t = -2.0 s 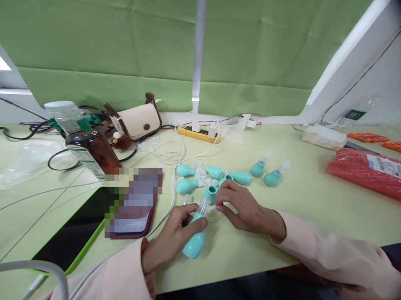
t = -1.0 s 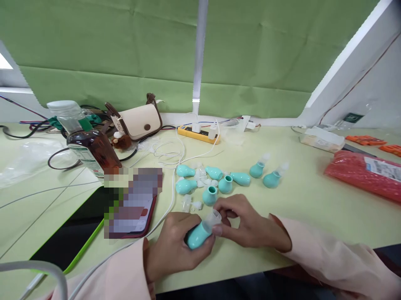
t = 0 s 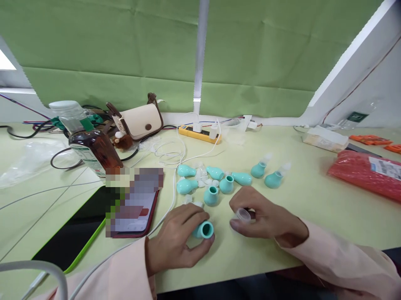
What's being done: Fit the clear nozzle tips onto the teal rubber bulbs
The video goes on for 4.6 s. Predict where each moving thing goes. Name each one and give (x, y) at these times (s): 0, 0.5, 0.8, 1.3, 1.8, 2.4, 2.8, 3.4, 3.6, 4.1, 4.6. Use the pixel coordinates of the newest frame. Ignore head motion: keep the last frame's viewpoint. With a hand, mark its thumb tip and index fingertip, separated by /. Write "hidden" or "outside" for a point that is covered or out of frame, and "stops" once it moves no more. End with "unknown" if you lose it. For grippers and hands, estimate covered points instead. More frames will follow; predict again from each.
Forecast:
teal rubber bulb: (203, 230) (201, 218) (201, 211) (195, 200) (195, 205) (196, 201) stops
clear plastic nozzle tube: (242, 217) (223, 202) stops
teal rubber bulb: (258, 170) (258, 170) (258, 170) (259, 166) (237, 242) (199, 238) (201, 237) (198, 230) (200, 233) (208, 243) (216, 267)
translucent white nozzle tip: (269, 157) (269, 157) (269, 155) (269, 154) (253, 190) (233, 222) (241, 210) (240, 190) stops
clear plastic nozzle tube: (265, 162) (265, 162) (265, 160) (265, 158) (248, 207) (218, 228) (220, 230) (216, 222) (217, 224) (222, 235) (236, 229)
left hand: (210, 237)/(215, 224) (209, 223)/(207, 210) (205, 216)/(204, 203) (196, 210)/(203, 201) (204, 216)/(203, 202) (216, 246)/(213, 219) (215, 243)/(213, 228) (213, 229)/(206, 225) (215, 234)/(208, 229) (223, 256)/(214, 242) (226, 286)/(221, 249)
right hand: (228, 221)/(251, 219) (221, 200)/(234, 198) (253, 160)/(260, 159) (262, 156)/(260, 152) (250, 196)/(246, 193) (224, 235)/(227, 224) (233, 201)/(231, 210) (236, 184)/(248, 192) (226, 219)/(232, 207) (216, 241)/(234, 244) (227, 221)/(246, 236)

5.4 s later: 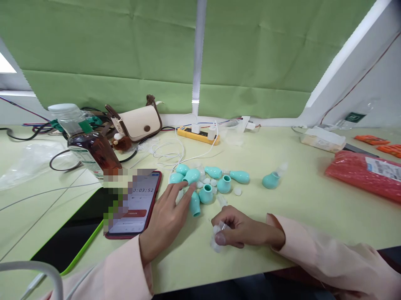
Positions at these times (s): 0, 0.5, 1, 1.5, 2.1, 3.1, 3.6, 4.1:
clear plastic nozzle tube: (218, 237) (219, 227) (212, 213) (214, 216) (212, 215) (213, 218) (232, 197) (227, 168)
left hand: (187, 200)/(198, 189) (217, 243)/(217, 231) (204, 223)/(211, 220) (203, 223)/(215, 217) (203, 218)/(211, 222) (200, 222)/(205, 226) (198, 217)/(195, 226) (196, 222)/(198, 226)
right hand: (213, 240)/(230, 244) (214, 246)/(224, 238) (209, 228)/(212, 222) (210, 223)/(207, 210) (214, 216)/(207, 208) (214, 221)/(210, 212) (227, 199)/(229, 195) (226, 172)/(225, 166)

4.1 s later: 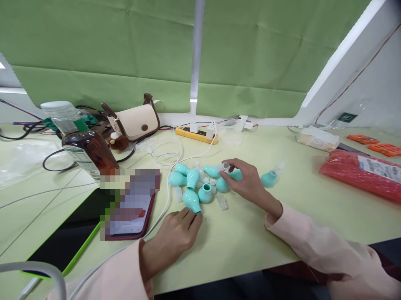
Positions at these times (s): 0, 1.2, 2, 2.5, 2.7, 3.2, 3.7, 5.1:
teal rubber bulb: (237, 175) (236, 172) (227, 223) (224, 225) (222, 222) (221, 225) (220, 229) (237, 212)
translucent white nozzle tip: hidden hidden (195, 207) (198, 202) (198, 197) (195, 201) (187, 220) hidden
clear plastic nozzle tube: hidden hidden (207, 214) (208, 211) (207, 207) (204, 211) (200, 224) (216, 200)
left hand: (196, 221)/(198, 226) (206, 236)/(206, 242) (205, 221)/(203, 229) (201, 217)/(203, 229) (201, 213)/(202, 229) (199, 217)/(196, 232) (193, 205)/(189, 230) (205, 178)/(208, 172)
right hand: (225, 171)/(224, 165) (235, 175)/(232, 170) (218, 229)/(216, 229) (214, 225)/(210, 214) (214, 220)/(207, 215) (212, 226)/(208, 216) (212, 236)/(206, 217) (223, 215)/(223, 199)

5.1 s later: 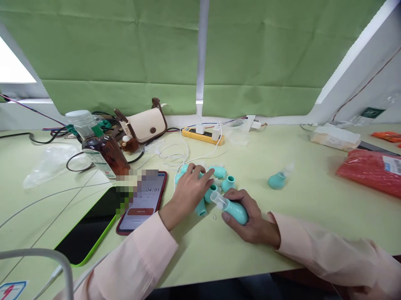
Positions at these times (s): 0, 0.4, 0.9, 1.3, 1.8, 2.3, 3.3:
teal rubber bulb: (237, 212) (232, 212) (234, 220) (234, 217) (234, 213) stops
clear plastic nozzle tube: (219, 200) (220, 201) (224, 209) (223, 203) (222, 199) (224, 198) (216, 201)
left hand: (210, 179)/(213, 173) (223, 216)/(216, 214) (217, 215)/(217, 228) (218, 209)/(215, 227) (217, 202)/(215, 207) (217, 204)/(213, 212) (202, 196)/(207, 193)
right hand: (227, 215)/(227, 200) (227, 217)/(222, 201) (227, 224)/(222, 204) (225, 216)/(224, 202) (225, 210)/(224, 199) (230, 211)/(230, 200) (224, 217)/(218, 201)

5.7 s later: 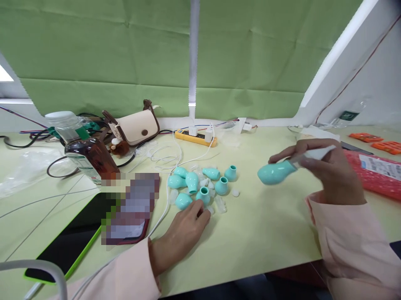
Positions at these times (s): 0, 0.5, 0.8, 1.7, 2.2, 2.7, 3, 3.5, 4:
teal rubber bulb: hidden (234, 245) (229, 251) (226, 240) (227, 242) (229, 240) (228, 239) (219, 222) (220, 215)
translucent white nozzle tip: hidden (214, 207) (212, 216) (217, 206) (208, 229) (193, 187) (199, 188) hidden hidden
clear plastic nozzle tube: hidden (221, 221) (217, 229) (220, 220) (215, 236) (218, 239) (216, 234) (215, 203) (214, 195)
teal rubber bulb: (203, 196) (203, 196) (203, 196) (203, 196) (203, 196) (203, 196) (203, 196) (217, 191) (222, 186)
left hand: (206, 216)/(206, 225) (217, 223)/(207, 233) (221, 237)/(211, 243) (213, 228)/(221, 227) (207, 211)/(198, 241) (193, 190)/(192, 186) (194, 195)/(200, 190) (194, 201)/(201, 198) (203, 227)/(206, 225)

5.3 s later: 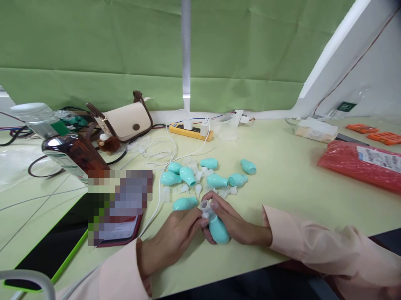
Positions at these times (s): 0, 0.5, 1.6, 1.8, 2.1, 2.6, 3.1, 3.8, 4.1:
teal rubber bulb: (219, 230) (218, 226) (216, 226) (217, 223) (219, 220) (222, 214) (221, 208) (212, 233) (209, 237)
clear plastic nozzle tube: (207, 209) (209, 206) (207, 205) (206, 204) (208, 202) (212, 194) (212, 193) hidden hidden
left hand: (205, 221)/(209, 236) (201, 216)/(203, 228) (199, 217)/(204, 216) (199, 214)/(201, 217) (200, 208)/(198, 211) (197, 210)/(198, 214) (183, 206)/(189, 210) (206, 223)/(199, 235) (201, 224)/(199, 244)
right hand: (212, 200)/(207, 212) (212, 196)/(208, 206) (208, 195)/(206, 205) (208, 193)/(207, 205) (210, 188)/(208, 200) (215, 184)/(214, 195) (208, 210)/(210, 212) (208, 236)/(209, 237) (200, 242)/(202, 239)

